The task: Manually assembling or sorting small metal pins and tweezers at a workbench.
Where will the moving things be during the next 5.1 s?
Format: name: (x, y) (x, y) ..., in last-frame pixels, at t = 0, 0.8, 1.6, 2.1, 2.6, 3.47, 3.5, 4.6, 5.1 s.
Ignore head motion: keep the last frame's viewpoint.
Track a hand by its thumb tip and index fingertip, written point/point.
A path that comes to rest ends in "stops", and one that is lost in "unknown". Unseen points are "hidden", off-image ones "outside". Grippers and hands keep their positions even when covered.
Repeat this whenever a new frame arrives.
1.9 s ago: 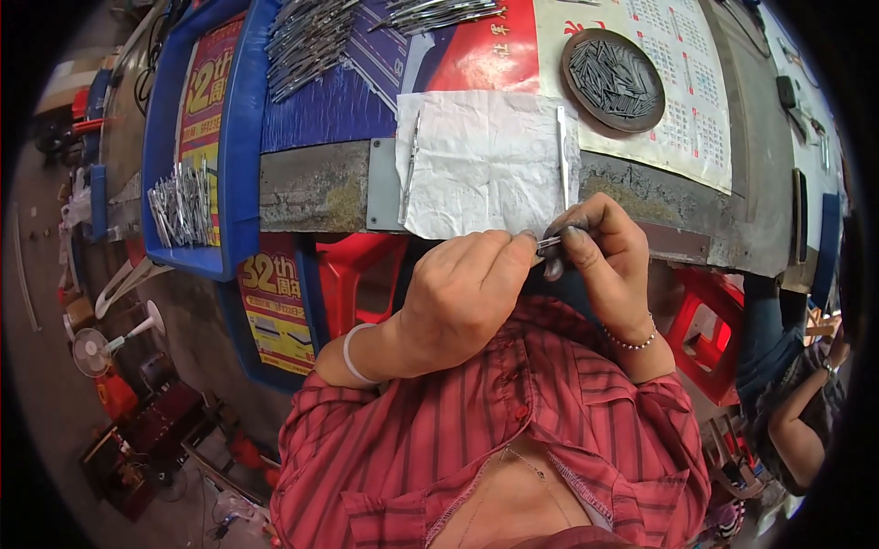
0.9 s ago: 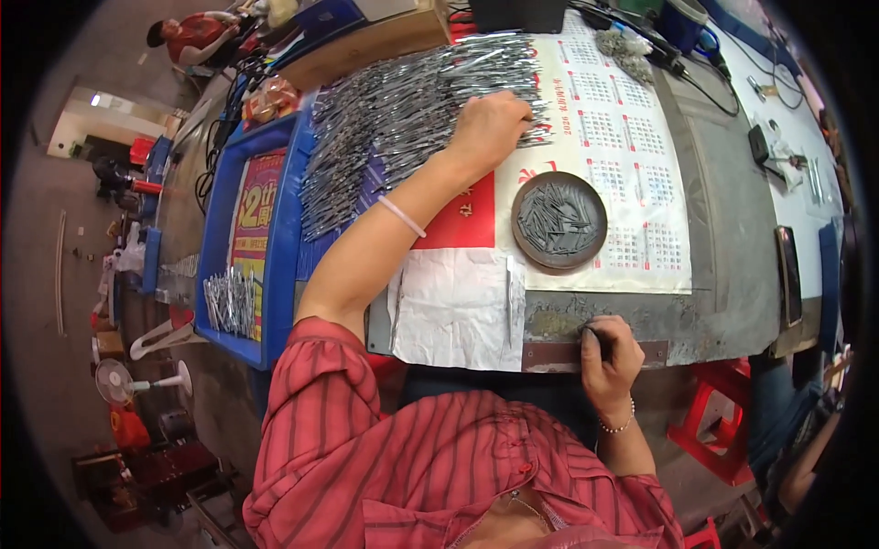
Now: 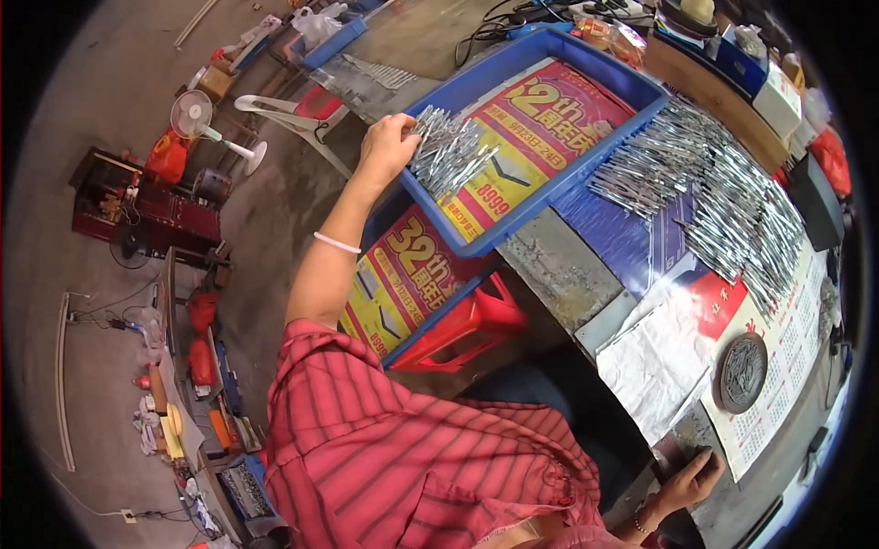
bunch of slim silver metal tools: (427, 129) (429, 125) (416, 93) (616, 255) stops
slim silver metal tool: hidden hidden hidden hidden hidden (570, 370) (579, 376) (626, 421) (640, 434)
small dark gray pin: hidden hidden hidden hidden hidden hidden hidden (749, 395) (662, 436)
left hand: (419, 136)/(415, 124) (419, 137)/(410, 118) (410, 116)/(404, 90) (588, 246)/(612, 234) (584, 252)/(614, 232) (572, 382)/(591, 364) (576, 391)/(596, 375) (622, 429)/(638, 421) (631, 435)/(640, 427)
right hand: (710, 454)/(710, 453) (702, 454)/(704, 452) (700, 450)/(703, 448) (695, 446)/(699, 446) (697, 446)/(700, 447) (740, 392)/(752, 378) (739, 387)/(750, 376) (740, 412)/(749, 400) (667, 443)/(669, 431)

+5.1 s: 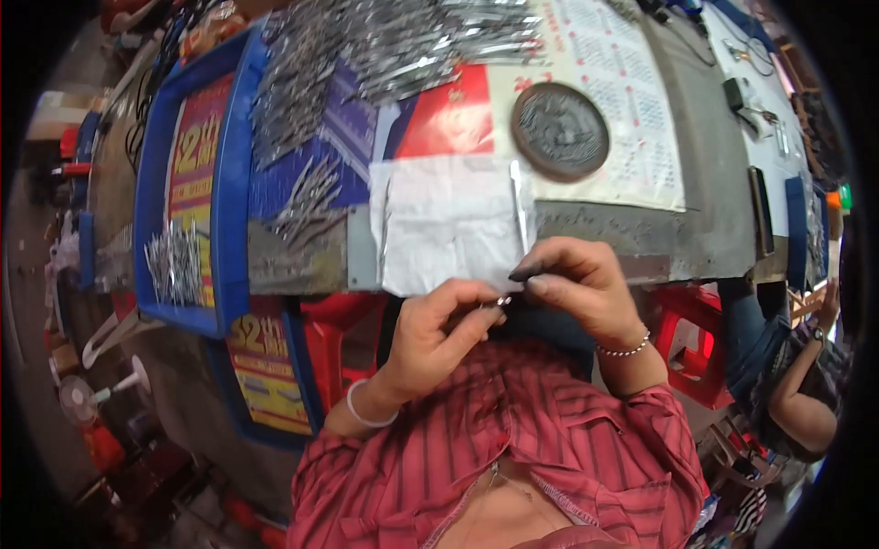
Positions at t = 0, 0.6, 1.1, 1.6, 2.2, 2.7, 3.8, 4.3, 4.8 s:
slim silver metal tool: (497, 302) (494, 312) (495, 312) (496, 314) (497, 319) (504, 336) (469, 324) (493, 318) (495, 321)
small dark gray pin: (519, 284) (513, 309) (511, 309) (512, 311) (509, 316) hidden hidden hidden hidden
left hand: (488, 313)/(490, 297) (487, 322)/(488, 305) (488, 321)/(489, 304) (488, 322)/(490, 307) (487, 329)/(489, 312) (488, 348)/(496, 327) (491, 306)/(499, 313) (493, 327)/(485, 314) (494, 332)/(485, 319)
right hand: (533, 284)/(522, 272) (529, 307)/(526, 285) (525, 307)/(523, 284) (528, 309)/(523, 284) (523, 319)/(534, 291) (529, 336)/(536, 314) (509, 318)/(513, 299) (515, 303)/(517, 292) (512, 307)/(516, 300)

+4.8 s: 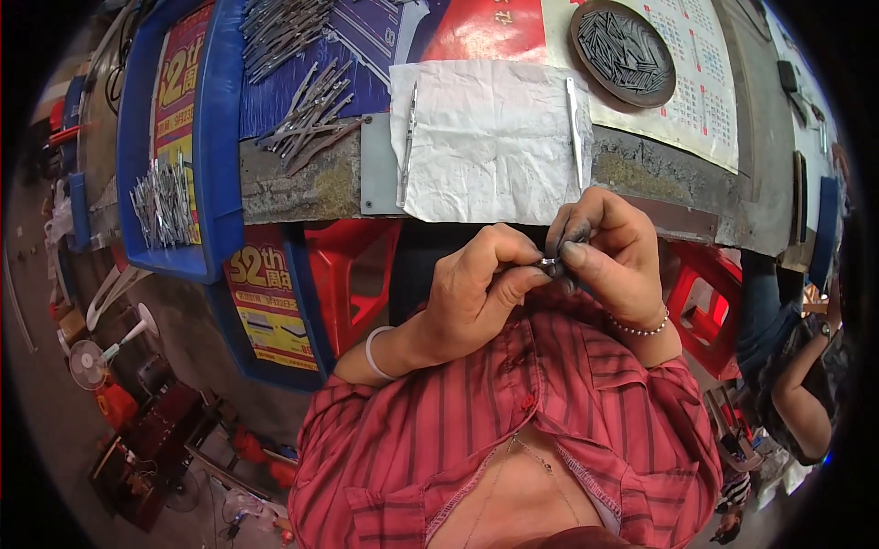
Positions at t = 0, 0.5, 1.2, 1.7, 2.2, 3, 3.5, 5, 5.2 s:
slim silver metal tool: (544, 262) (543, 281) (534, 288) (538, 266) (538, 268) (541, 289) (548, 273) (545, 251) (544, 249)
left hand: (539, 274)/(530, 257) (536, 294)/(529, 277) (539, 299)/(534, 286) (533, 274)/(535, 256) (535, 275)/(538, 264) (539, 300)/(538, 289) (541, 290)/(540, 261) (520, 272)/(525, 244) (522, 268)/(522, 241)
right hand: (569, 249)/(573, 240) (564, 272)/(577, 270) (562, 268)/(575, 268) (563, 256)/(574, 253) (563, 256)/(575, 255) (555, 285)/(574, 283) (574, 263)/(579, 260) (565, 242)/(569, 245) (575, 240)/(578, 233)

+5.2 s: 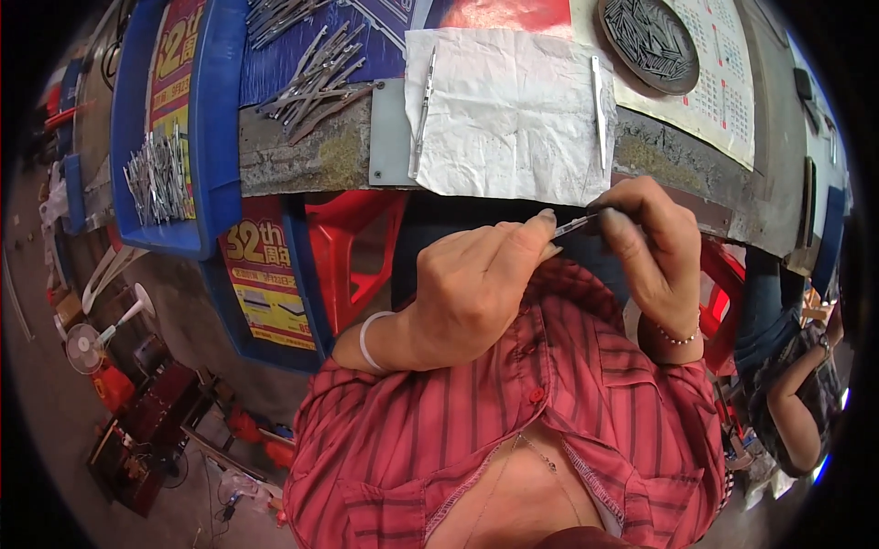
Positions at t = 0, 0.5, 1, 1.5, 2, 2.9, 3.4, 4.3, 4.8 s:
slim silver metal tool: (566, 229) (564, 237) (559, 232) (555, 204) (583, 226) outside outside hidden hidden
right hand: (599, 222)/(602, 215) (592, 225)/(599, 226) (583, 220)/(592, 222) (571, 421)/(585, 397) (710, 413)/(721, 400) (649, 212)/(654, 187) (653, 201)/(668, 190) (684, 173)/(686, 164) (684, 147)/(687, 138)

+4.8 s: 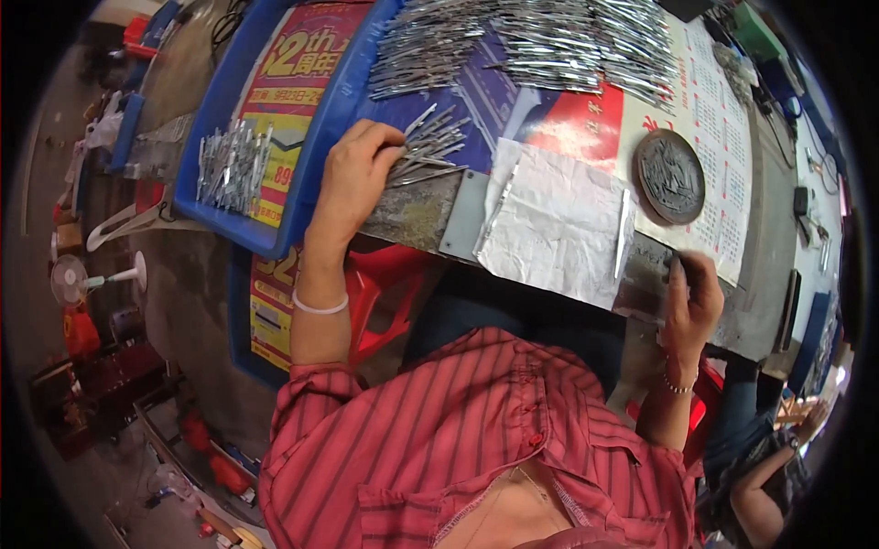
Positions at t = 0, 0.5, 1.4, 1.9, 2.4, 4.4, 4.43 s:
slim silver metal tool: hidden (398, 141) (504, 269) (564, 286) (579, 305) (572, 319) (573, 321)
small dark gray pin: hidden hidden hidden (687, 216) (604, 302) (588, 318) (589, 318)
left hand: (394, 148)/(394, 140) (387, 146)/(399, 130) (491, 283)/(508, 262) (561, 306)/(576, 289) (574, 319)/(580, 301) (566, 330)/(571, 315) (567, 331)/(572, 319)
right hand: (676, 264)/(679, 257) (678, 182)/(684, 169) (678, 179)/(681, 166) (697, 225)/(688, 205) (627, 305)/(615, 297) (596, 316)/(599, 304) (597, 317)/(599, 307)

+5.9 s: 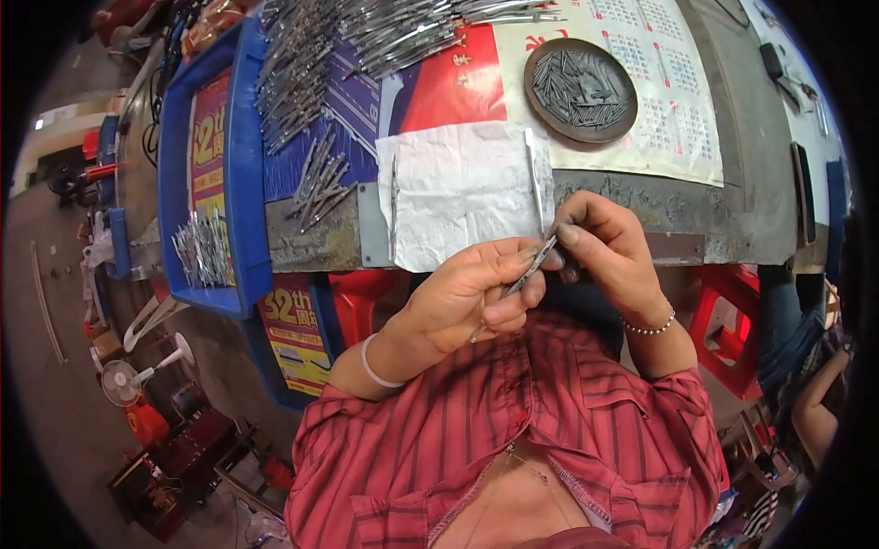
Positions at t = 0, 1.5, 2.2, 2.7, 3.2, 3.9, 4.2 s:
slim silver metal tool: (526, 276) outside hidden hidden hidden hidden hidden
left hand: (522, 249)/(552, 262) outside outside (273, 217)/(275, 204) (289, 194)/(291, 179) (314, 211)/(313, 180) (306, 214)/(302, 183)
right hand: (565, 229)/(559, 239) (640, 221)/(645, 214) (638, 219)/(640, 212) (653, 202)/(651, 199) (654, 198)/(653, 197) (650, 190)/(650, 187) (631, 112)/(632, 101)

